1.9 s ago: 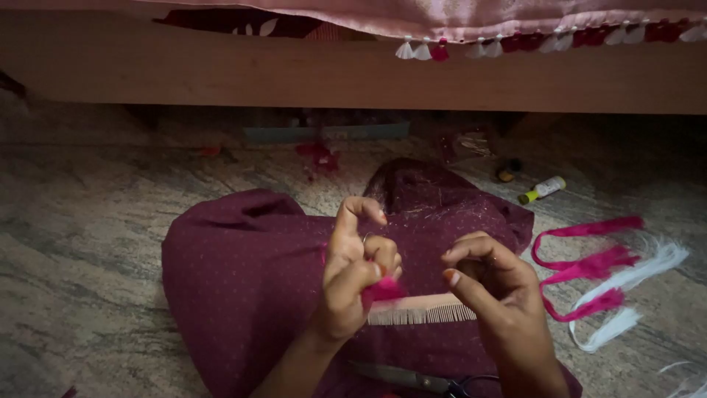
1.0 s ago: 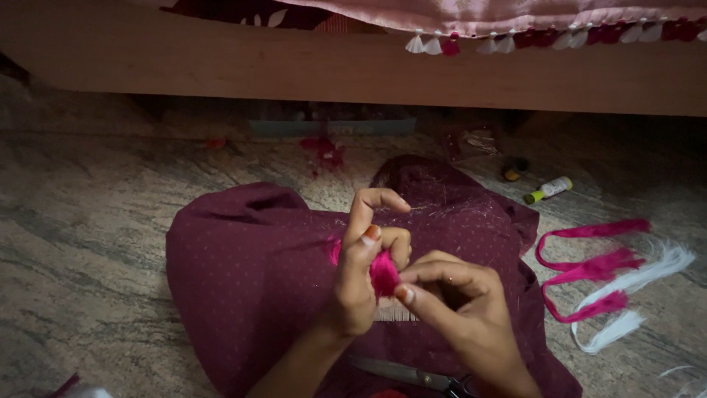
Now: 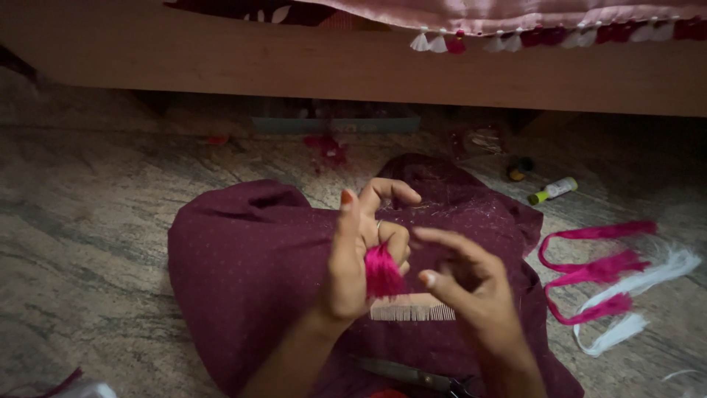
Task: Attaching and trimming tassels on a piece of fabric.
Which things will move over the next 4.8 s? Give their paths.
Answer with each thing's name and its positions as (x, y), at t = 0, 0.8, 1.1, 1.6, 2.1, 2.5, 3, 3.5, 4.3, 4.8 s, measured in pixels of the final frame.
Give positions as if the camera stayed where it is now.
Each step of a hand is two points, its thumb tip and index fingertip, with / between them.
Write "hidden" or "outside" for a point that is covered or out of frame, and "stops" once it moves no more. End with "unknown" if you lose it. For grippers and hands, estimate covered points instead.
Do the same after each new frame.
pink thread bundle: (381, 271) (364, 262) (367, 258) (368, 273) (393, 259) (389, 255) (383, 250) (382, 254) (386, 253) (348, 246)
left hand: (342, 194)/(410, 201) (382, 195)/(359, 195) (372, 187)/(368, 141) (400, 231)/(400, 117) (409, 279)/(404, 253) (405, 264)/(412, 255) (405, 248)/(410, 241) (417, 246)/(423, 239) (424, 246)/(432, 241) (417, 238)/(422, 238)
right hand: (426, 277)/(419, 239) (432, 267)/(438, 246) (424, 247)/(417, 233) (379, 226)/(366, 208) (408, 261)/(405, 272) (421, 263)/(417, 262) (450, 259)/(427, 231) (456, 259)/(448, 247) (466, 258)/(460, 259) (450, 257)/(446, 253)

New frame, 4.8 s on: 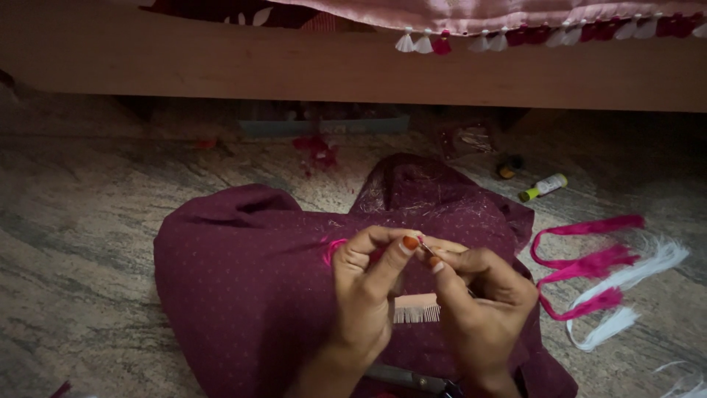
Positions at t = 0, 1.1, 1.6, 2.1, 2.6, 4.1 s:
pink thread bundle: (336, 251) (407, 278) (405, 271) (355, 245) (353, 247) (401, 204)
sewing needle: (432, 255) hidden hidden hidden hidden (443, 158)
left hand: (406, 242)/(411, 242) (387, 252)/(404, 258) (420, 274)/(420, 261) (413, 247)/(415, 255) (427, 279)/(418, 262) (364, 257)/(377, 260)
right hand: (440, 260)/(436, 256) (426, 257)/(424, 252) (435, 260)/(426, 262) (437, 256)/(428, 246) (428, 263)/(419, 263) (461, 166)/(461, 153)

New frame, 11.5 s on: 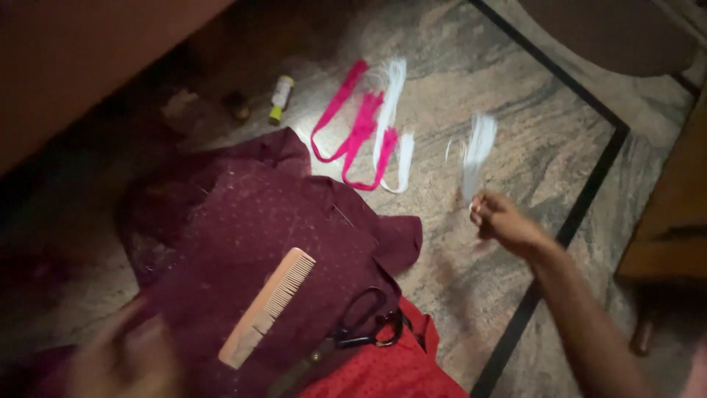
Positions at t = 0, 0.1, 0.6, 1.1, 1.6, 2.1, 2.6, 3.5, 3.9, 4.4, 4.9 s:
white thread bundle: (477, 155) (468, 181) (352, 158) (116, 262) (188, 286) (190, 294) (190, 307) (226, 315) (214, 317) (202, 321) (167, 346)
peach plastic comb: (266, 307) (266, 307) (266, 307) (266, 307) (266, 307) (256, 321) (279, 233) (329, 187) (300, 186) (297, 214) (231, 387)
right hand: (472, 208)/(471, 211) (468, 187)/(465, 195) (406, 96)/(411, 99) (197, 238)/(196, 248) (302, 194)/(296, 200) (284, 298)/(257, 292) (327, 236)/(306, 226) (347, 215)/(343, 199) (337, 213)/(327, 202) (338, 227)/(323, 203) (202, 337)/(193, 337)

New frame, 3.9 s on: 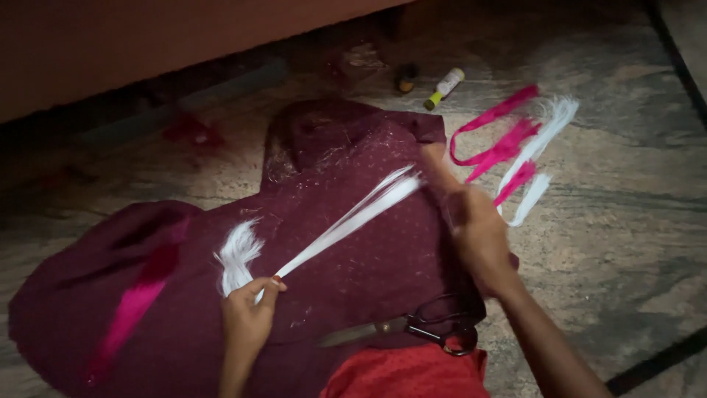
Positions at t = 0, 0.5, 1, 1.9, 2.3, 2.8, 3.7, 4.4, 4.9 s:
white thread bundle: (315, 248) (310, 244) (304, 241) (314, 223) (322, 241) (313, 228) (287, 246) (283, 248) (261, 255)
peach plastic comb: (443, 177) (429, 199) (384, 289) stops
left hand: (275, 282)/(282, 287) (270, 276)/(277, 282) (277, 252)/(289, 254) (261, 249)/(273, 252) (287, 251)/(300, 255) (254, 250)/(263, 254) (401, 244)/(402, 236) (373, 232)/(375, 227) (348, 224)/(353, 219)
right hand: (461, 215)/(457, 202) (455, 228)/(452, 202) (332, 249)/(321, 246) (439, 177)/(434, 171) (356, 242)/(342, 238) (419, 202)/(413, 203) (418, 232)/(408, 233) (448, 220)/(450, 213) (461, 199)/(462, 197)

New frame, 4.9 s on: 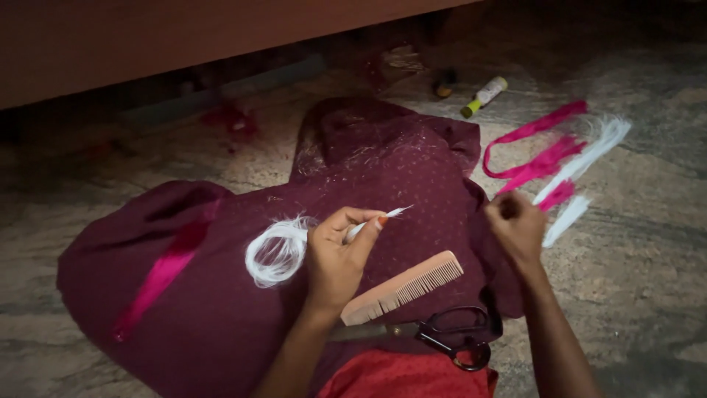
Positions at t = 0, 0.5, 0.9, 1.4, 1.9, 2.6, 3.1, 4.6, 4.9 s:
white thread bundle: (292, 241) (273, 249) (262, 262) (261, 263) (261, 260) (265, 270) (261, 273) (271, 266) (273, 267)
sewing needle: hidden (395, 201) (401, 226) (400, 235) (380, 234) (373, 238) hidden (379, 225) (370, 240)
left hand: (378, 220)/(383, 216) (365, 224)/(372, 213) (365, 238)/(372, 229) (363, 241)/(368, 232) (350, 233)/(357, 229) (343, 230)/(352, 228) (343, 229)/(351, 227) (368, 232)/(370, 221) (362, 220)/(366, 221)
right hand: (491, 208)/(492, 205) (425, 216)/(420, 200) (419, 227)/(424, 230) (419, 233)/(420, 239) (401, 241)/(400, 244) (389, 248)/(390, 254) (371, 249)/(362, 231) (384, 219)/(376, 222) (378, 228)/(368, 213)

